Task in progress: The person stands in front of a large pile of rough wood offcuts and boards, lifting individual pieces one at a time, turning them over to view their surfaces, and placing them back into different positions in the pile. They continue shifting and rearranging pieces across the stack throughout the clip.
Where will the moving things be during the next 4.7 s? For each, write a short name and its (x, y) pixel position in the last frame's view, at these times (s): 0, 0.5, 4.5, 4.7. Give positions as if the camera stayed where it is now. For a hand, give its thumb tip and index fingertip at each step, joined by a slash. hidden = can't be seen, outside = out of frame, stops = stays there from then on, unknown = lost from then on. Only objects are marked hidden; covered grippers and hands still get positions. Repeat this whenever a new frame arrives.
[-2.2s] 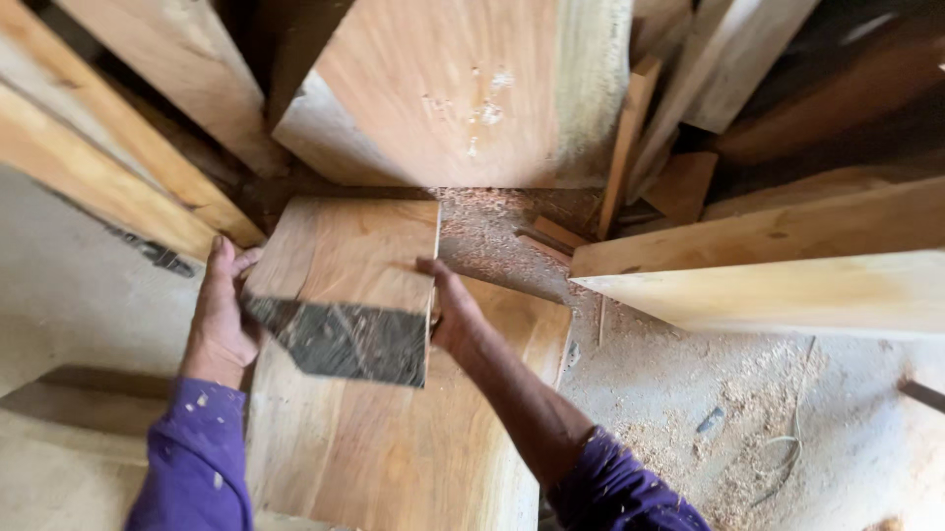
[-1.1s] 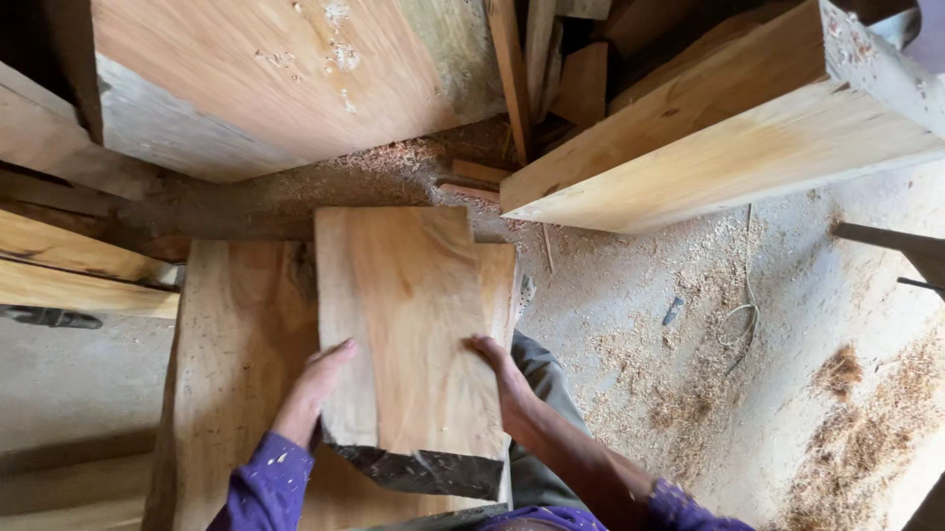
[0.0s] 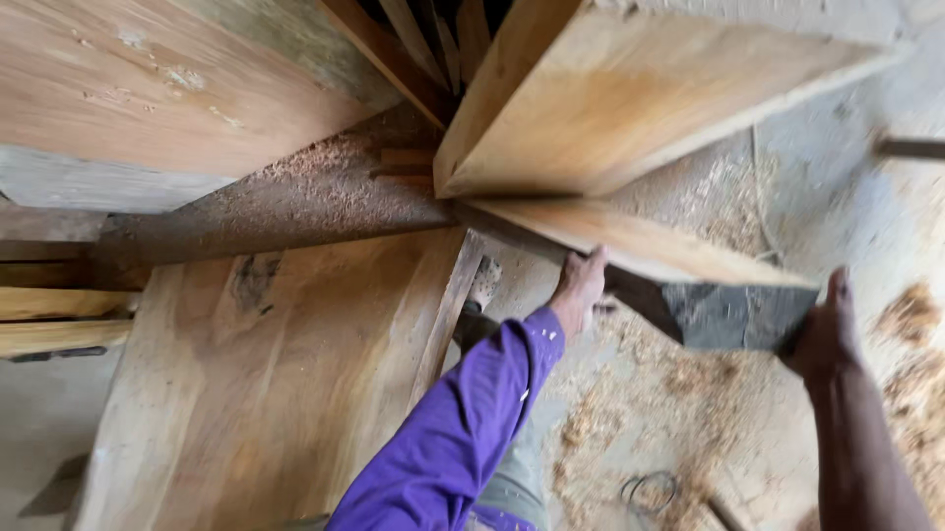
short curved wood block with dark edge: (650, 273) (642, 266) (620, 164) (620, 164)
left hand: (609, 233)/(594, 246) (415, 347)/(406, 326) unknown
right hand: (834, 251)/(753, 262) (814, 287)/(783, 273) unknown

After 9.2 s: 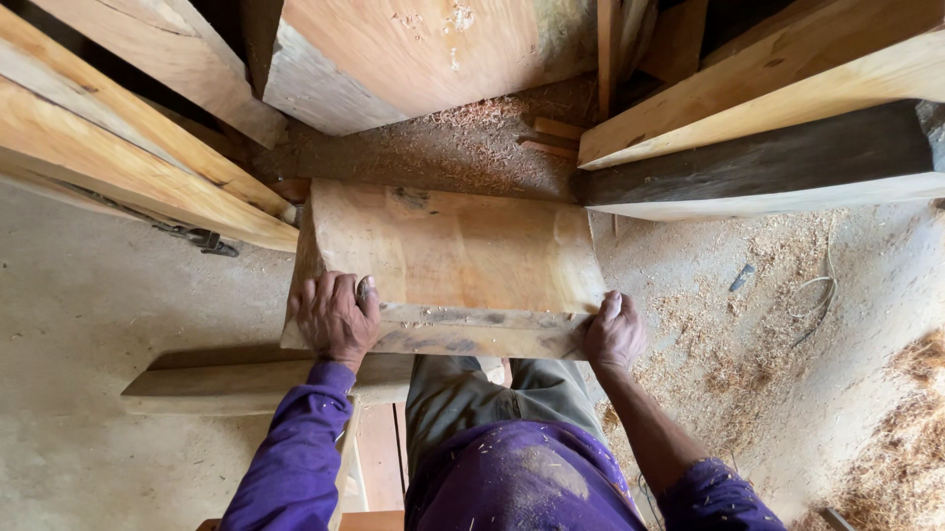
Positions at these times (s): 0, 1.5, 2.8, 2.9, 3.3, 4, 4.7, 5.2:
wide thick wood slab with knot: (447, 271) (448, 288) (451, 300) (450, 304) (441, 319) (465, 344) (462, 361) (457, 366)
left hand: (371, 281)/(357, 287) (301, 272)/(276, 276) (292, 287)/(293, 306) (307, 292)/(290, 313) (322, 300)/(304, 315) (351, 370)/(329, 386) (365, 390)/(356, 408) (353, 416)/(368, 429)
right hand: (612, 290)/(608, 294) (602, 291)/(598, 298) (592, 298)/(584, 311) (585, 296)/(570, 303) (569, 332)/(551, 335) (585, 368)/(574, 363) (597, 352)/(582, 351) (574, 318)/(564, 324)

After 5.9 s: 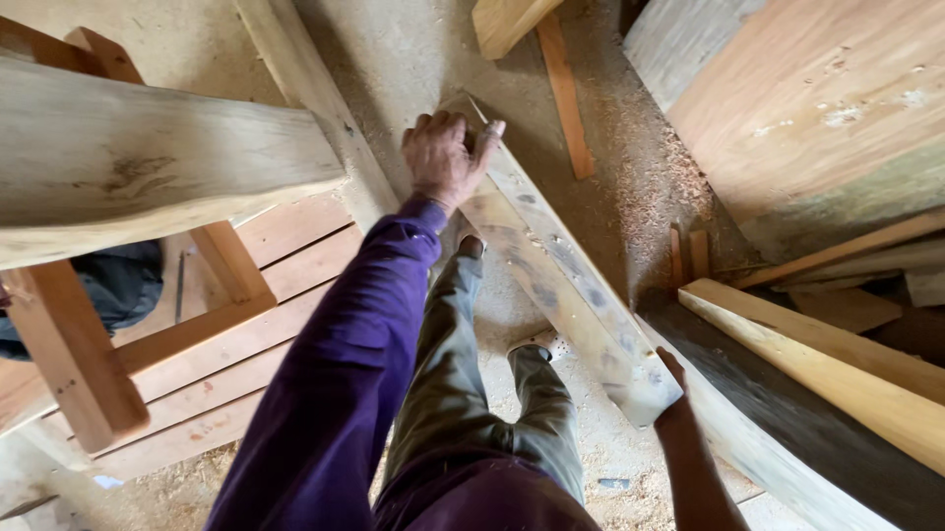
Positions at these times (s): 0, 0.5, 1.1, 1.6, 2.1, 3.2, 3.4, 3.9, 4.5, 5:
wide thick wood slab with knot: (558, 265) (557, 265) (521, 272) (541, 264) (511, 265) (510, 275) (511, 284) (465, 269) (480, 264) (488, 266)
left hand: (500, 125)/(465, 139) (512, 131)/(478, 149) (486, 144)/(455, 151) (497, 136)/(462, 145) (476, 138)/(447, 140) (473, 270)/(435, 254) (503, 355)/(506, 339) (501, 352)/(516, 343) (583, 372)/(521, 348) (523, 364)/(533, 354)
right hand: (656, 339)/(631, 347) (653, 337)/(631, 346) (606, 359)/(585, 363) (621, 355)/(598, 356) (564, 365)/(544, 366) (589, 362)/(587, 354) (584, 323)/(600, 288) (451, 211)/(492, 121) (452, 162)/(482, 75) (448, 165)/(457, 81)

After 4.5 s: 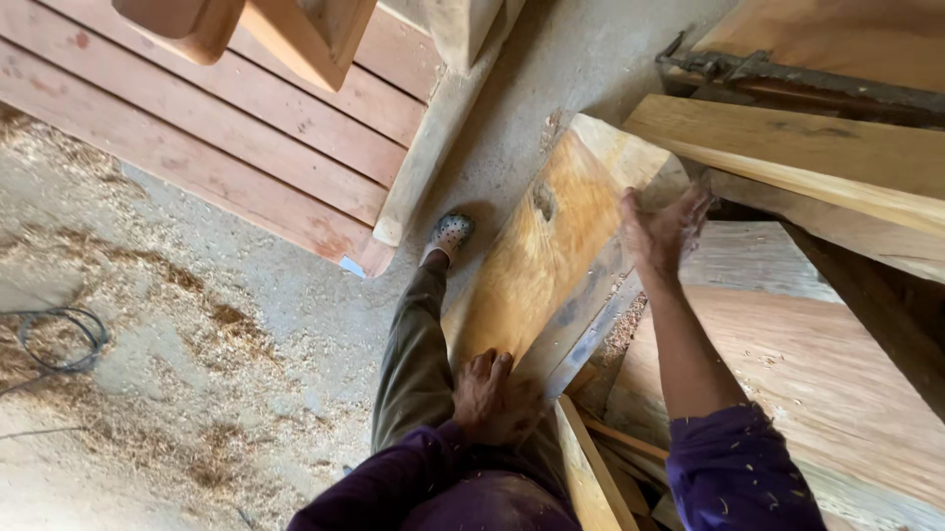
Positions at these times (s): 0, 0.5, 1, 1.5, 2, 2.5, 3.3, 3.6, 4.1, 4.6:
wide thick wood slab with knot: (554, 265) (556, 273) (546, 274) (565, 281) (567, 278) (551, 285) (556, 239) (575, 191) (551, 147) (495, 98)
left hand: (539, 407)/(511, 349) (489, 357)/(488, 354) (470, 345)/(507, 356) (473, 355)/(505, 362) (473, 353)/(504, 363) (465, 352)/(496, 363) (489, 308)/(519, 311) (506, 254)/(538, 252) (477, 237)/(469, 229) (413, 156)/(391, 152)
right hand: (622, 185)/(712, 168) (630, 187)/(710, 155) (630, 188)/(702, 142) (660, 179)/(662, 183) (653, 171)/(670, 175) (658, 152)/(659, 163) (655, 85)/(652, 102) (751, 9)/(750, 26) outside (611, 159)/(649, 128)

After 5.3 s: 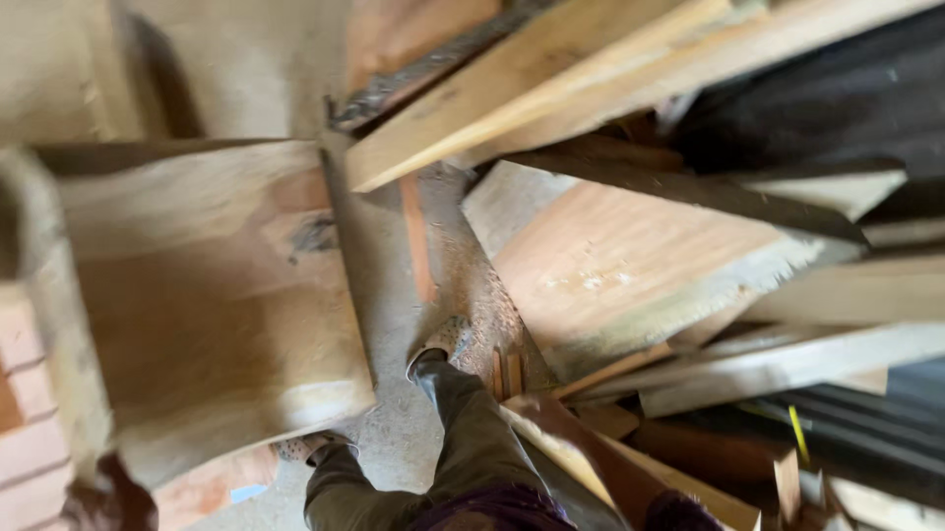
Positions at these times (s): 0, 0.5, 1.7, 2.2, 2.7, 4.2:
wide thick wood slab with knot: (192, 302) hidden (446, 234) stops
tall pinkish live-edge slab: (635, 265) (635, 265) (638, 260) (632, 265) (623, 289) (526, 339)
right hand: (509, 400)/(515, 388) (767, 276)/(786, 271) (815, 236)/(838, 236) (775, 262)/(798, 271) (712, 268)/(738, 295) (596, 409)/(621, 412)

